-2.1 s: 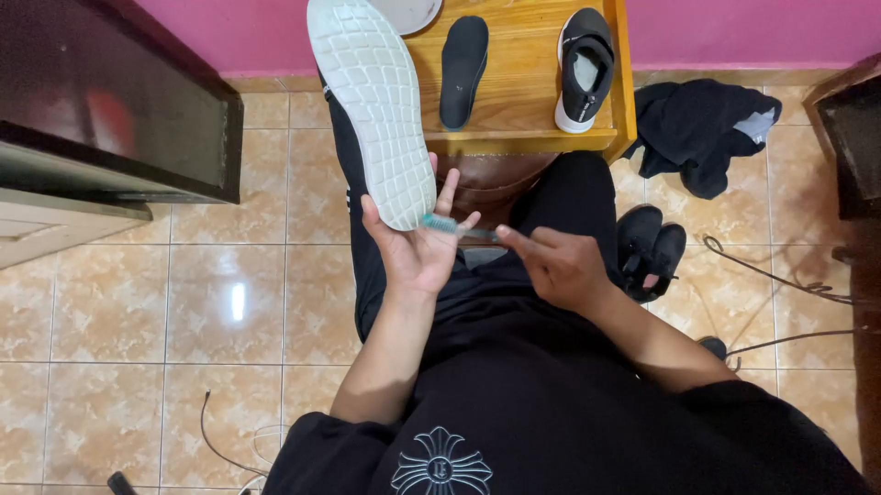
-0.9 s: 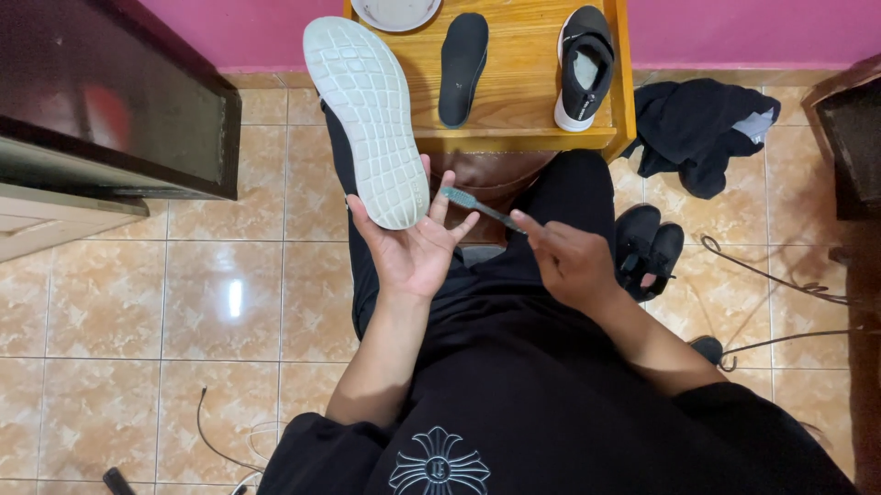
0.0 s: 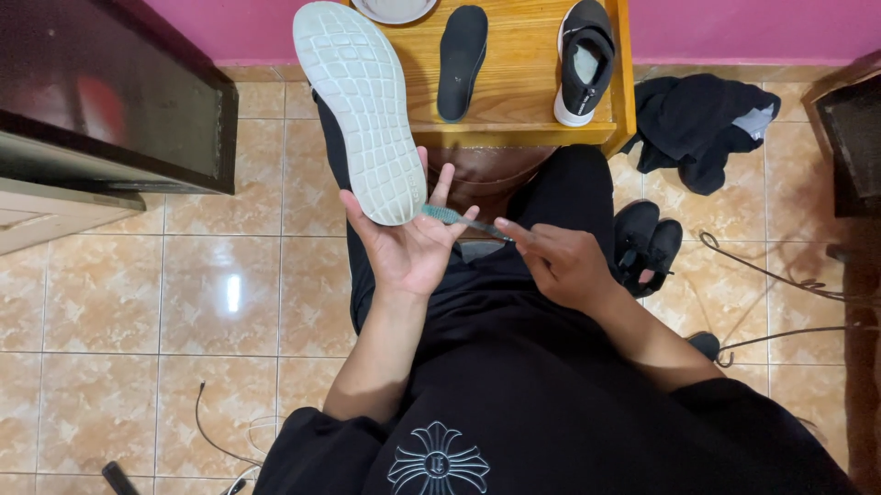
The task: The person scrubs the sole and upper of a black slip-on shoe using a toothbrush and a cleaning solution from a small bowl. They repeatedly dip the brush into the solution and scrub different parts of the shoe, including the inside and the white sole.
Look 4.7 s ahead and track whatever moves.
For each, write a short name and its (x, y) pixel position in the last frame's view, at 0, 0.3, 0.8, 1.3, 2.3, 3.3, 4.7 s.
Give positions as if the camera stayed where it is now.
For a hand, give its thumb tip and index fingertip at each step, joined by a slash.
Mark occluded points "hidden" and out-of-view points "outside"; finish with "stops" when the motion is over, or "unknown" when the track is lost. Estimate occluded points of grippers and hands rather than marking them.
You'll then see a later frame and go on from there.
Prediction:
black slip-on shoe with white sole: (363, 110) (365, 112) (383, 101) (363, 106) (353, 107) stops
teal toothbrush: (479, 226) (479, 221) (548, 161) (477, 225) (479, 186) (473, 179) (476, 169)
left hand: (341, 192)/(399, 153) (342, 192)/(402, 150) (352, 207)/(416, 165) (353, 220)/(402, 160) (357, 232)/(393, 155) (362, 230)/(386, 155) (362, 221)/(391, 155)
right hand: (522, 242)/(497, 217) (523, 241)/(498, 216) (577, 217)/(551, 179) (525, 252)/(503, 226) (524, 223)/(504, 186) (520, 215)/(495, 183) (515, 206)/(497, 175)

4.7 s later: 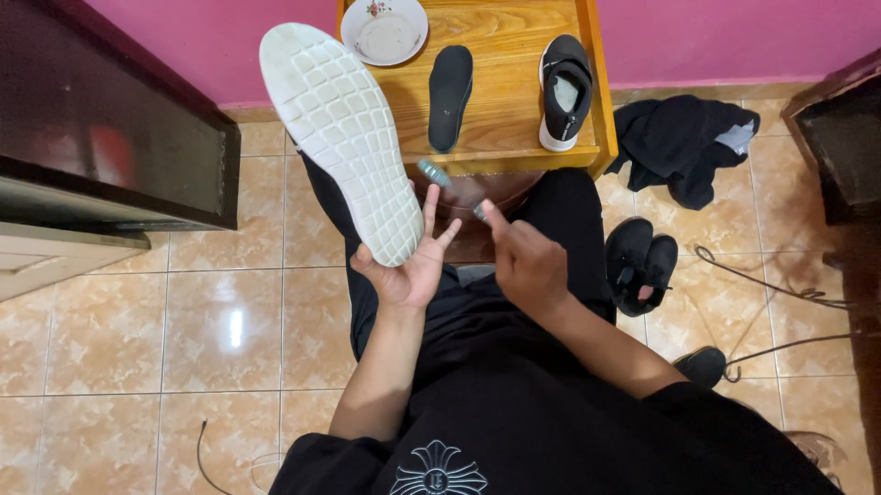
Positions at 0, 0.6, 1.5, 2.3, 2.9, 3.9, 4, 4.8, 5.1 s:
black slip-on shoe with white sole: (347, 146) (347, 149) (338, 141) (332, 147) (331, 148) (381, 148) (384, 148) (395, 141) (421, 148)
teal toothbrush: (463, 197) (454, 209) (433, 227) (449, 198) (444, 204) (502, 115) (478, 151) (643, 115) (571, 132)
left hand: (357, 250)/(383, 186) (362, 248)/(379, 185) (361, 248)/(372, 181) (353, 251)/(369, 183) (346, 254)/(369, 190) (362, 247)/(408, 203) (364, 244)/(412, 204) (400, 246)/(392, 188) (429, 249)/(361, 198)
right hand: (502, 230)/(483, 201) (482, 243)/(468, 238) (484, 253)/(456, 231) (485, 241)/(461, 214) (482, 237)/(462, 213) (531, 167)/(522, 135) (511, 176)/(503, 169) (624, 160)/(650, 122) (572, 187)/(574, 179)

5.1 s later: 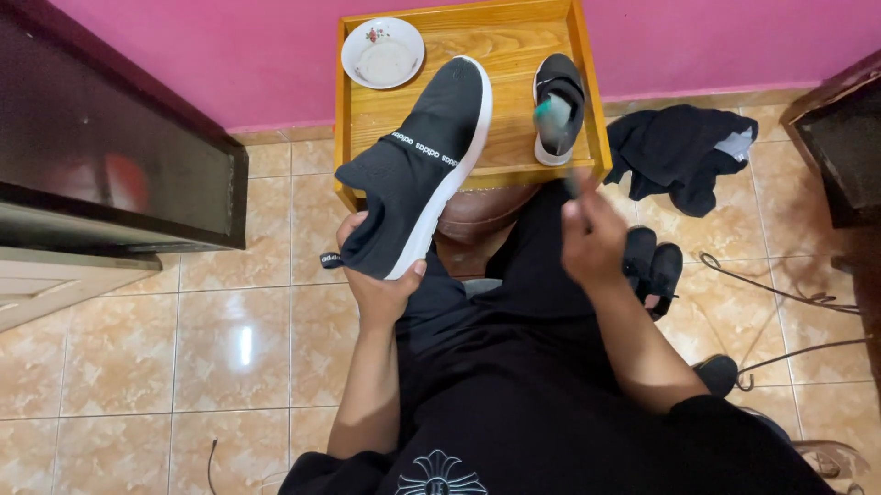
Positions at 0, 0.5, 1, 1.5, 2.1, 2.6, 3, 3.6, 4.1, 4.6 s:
black slip-on shoe with white sole: (416, 168) (419, 168) (475, 176) (471, 189) (459, 185) (459, 189) (467, 186) (463, 178) (466, 178) (376, 174)
teal toothbrush: (560, 148) (505, 201) (622, 139) (510, 197) (458, 236) (457, 239) (462, 238) (509, 180) (594, 114) (535, 148)
left hand: (426, 266)/(359, 218) (423, 249)/(361, 207) (429, 243)/(449, 239) (416, 244)/(450, 236) (402, 238)/(443, 229) (413, 239)/(436, 237) (418, 233)/(435, 236) (419, 233)/(436, 226) (417, 226)/(440, 223) (373, 212)/(371, 216)
right hand: (563, 201)/(565, 193) (530, 231)/(525, 221) (619, 186)/(637, 151) (548, 235)/(525, 209) (500, 239)/(522, 241) (490, 240)/(527, 259) (506, 277)/(478, 239) (573, 201)/(560, 172) (605, 179)/(595, 180) (552, 196)/(547, 162)

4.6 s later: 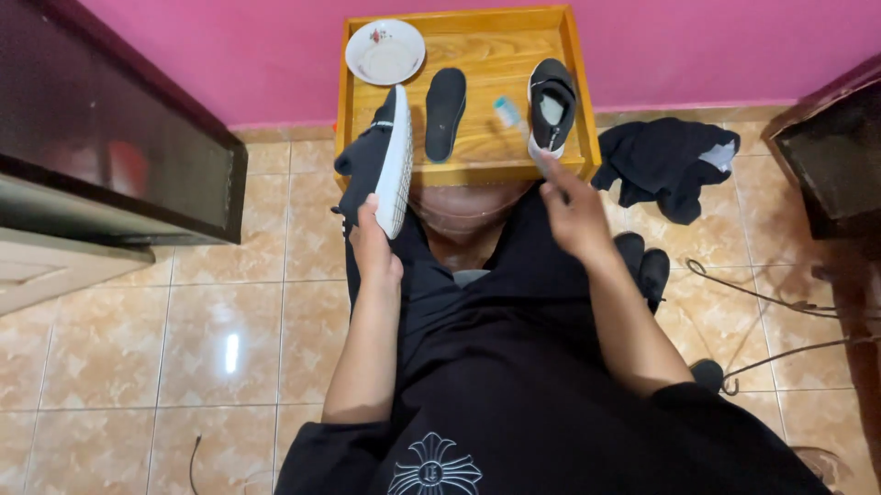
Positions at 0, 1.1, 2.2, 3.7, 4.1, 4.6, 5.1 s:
black slip-on shoe with white sole: (380, 162) (411, 177) (422, 162) (405, 158) (425, 175) (459, 175) (469, 172)
teal toothbrush: (530, 142) (468, 186) (469, 193) (453, 225) (526, 183) (499, 167) (491, 121)
left hand: (376, 197)/(373, 205) (379, 189)/(413, 184) (386, 221)/(405, 199) (368, 231)/(373, 193) (413, 227)/(399, 225) (441, 231)/(440, 228) (432, 215)/(420, 200)
right hand: (546, 186)/(542, 155) (505, 221)/(494, 190) (491, 220)/(483, 215) (499, 236)/(478, 227) (536, 214)/(535, 185) (483, 212)/(512, 167) (492, 176)/(499, 126)

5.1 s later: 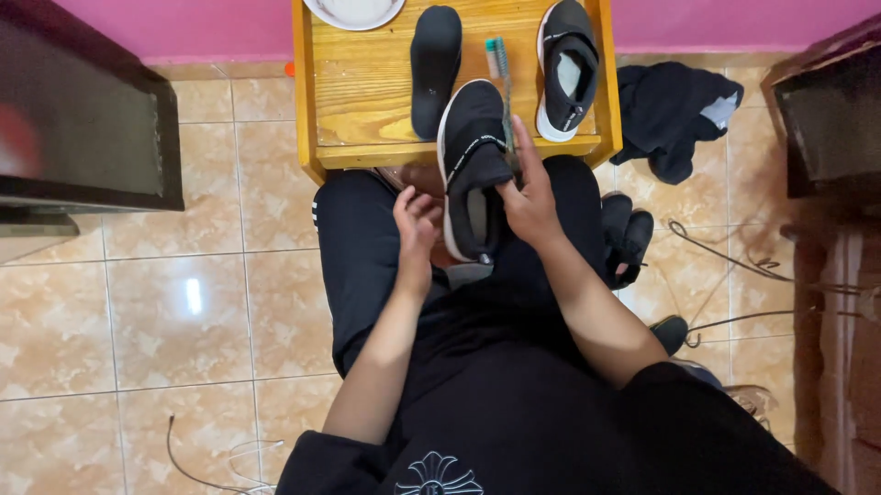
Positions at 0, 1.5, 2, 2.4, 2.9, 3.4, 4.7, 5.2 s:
black slip-on shoe with white sole: (475, 168) (373, 207) (367, 207) (364, 204) (368, 206) (367, 195) (280, 201) (258, 224)
teal toothbrush: (505, 102) outside outside outside outside outside (397, 44) (440, 243)
left hand: (427, 219)/(408, 189) (313, 206)/(352, 175) (306, 196)/(350, 170) (301, 193)/(344, 166) (309, 194)/(351, 169) (314, 179)/(355, 160) (212, 225)/(252, 173) (226, 250)/(250, 192)
right hand: (502, 171)/(518, 113) (413, 20)/(402, 4) (411, 26)/outside (417, 29)/(411, 6) (408, 31)/(401, 6) (411, 16)/outside (439, 71)/(432, 58) (484, 254)/(479, 234)

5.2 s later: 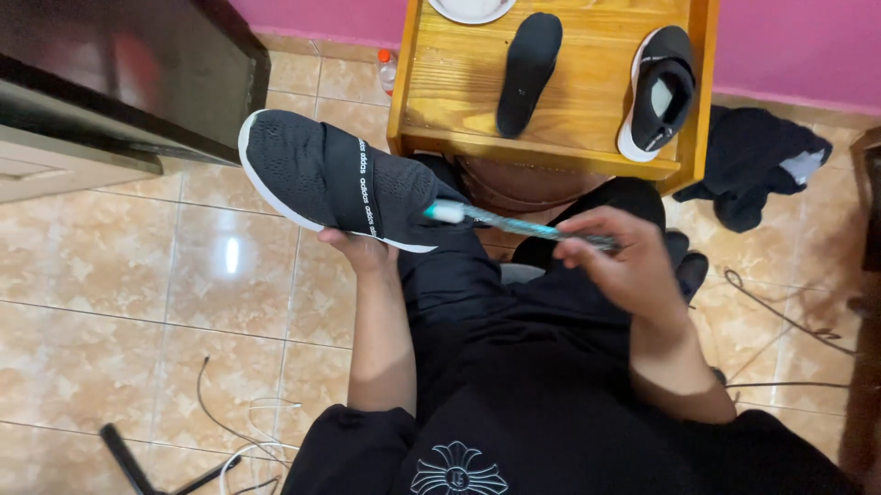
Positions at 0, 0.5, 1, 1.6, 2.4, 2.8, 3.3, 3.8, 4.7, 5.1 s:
black slip-on shoe with white sole: (350, 182) (378, 194) (387, 199) (398, 203) (397, 187) (407, 184) (443, 167) (435, 180) (429, 178) (422, 177)
teal toothbrush: (520, 227) (546, 226) (527, 214) (543, 184) (540, 169) (563, 77) outside outside outside outside
left hand: (320, 199)/(348, 152) (332, 231)/(361, 170) (343, 232)/(369, 170) (375, 245)/(377, 186) (368, 209)/(376, 172) (356, 183)/(388, 161) (397, 173)/(435, 152) (390, 184)/(426, 160) (383, 178)/(417, 157) (375, 174)/(412, 157)
right hand: (562, 245)/(560, 225) (548, 241)/(526, 235) (560, 206)/(533, 201) (597, 166)/(572, 163) (594, 146)/(561, 152) (611, 77)/(601, 74) outside outside outside outside

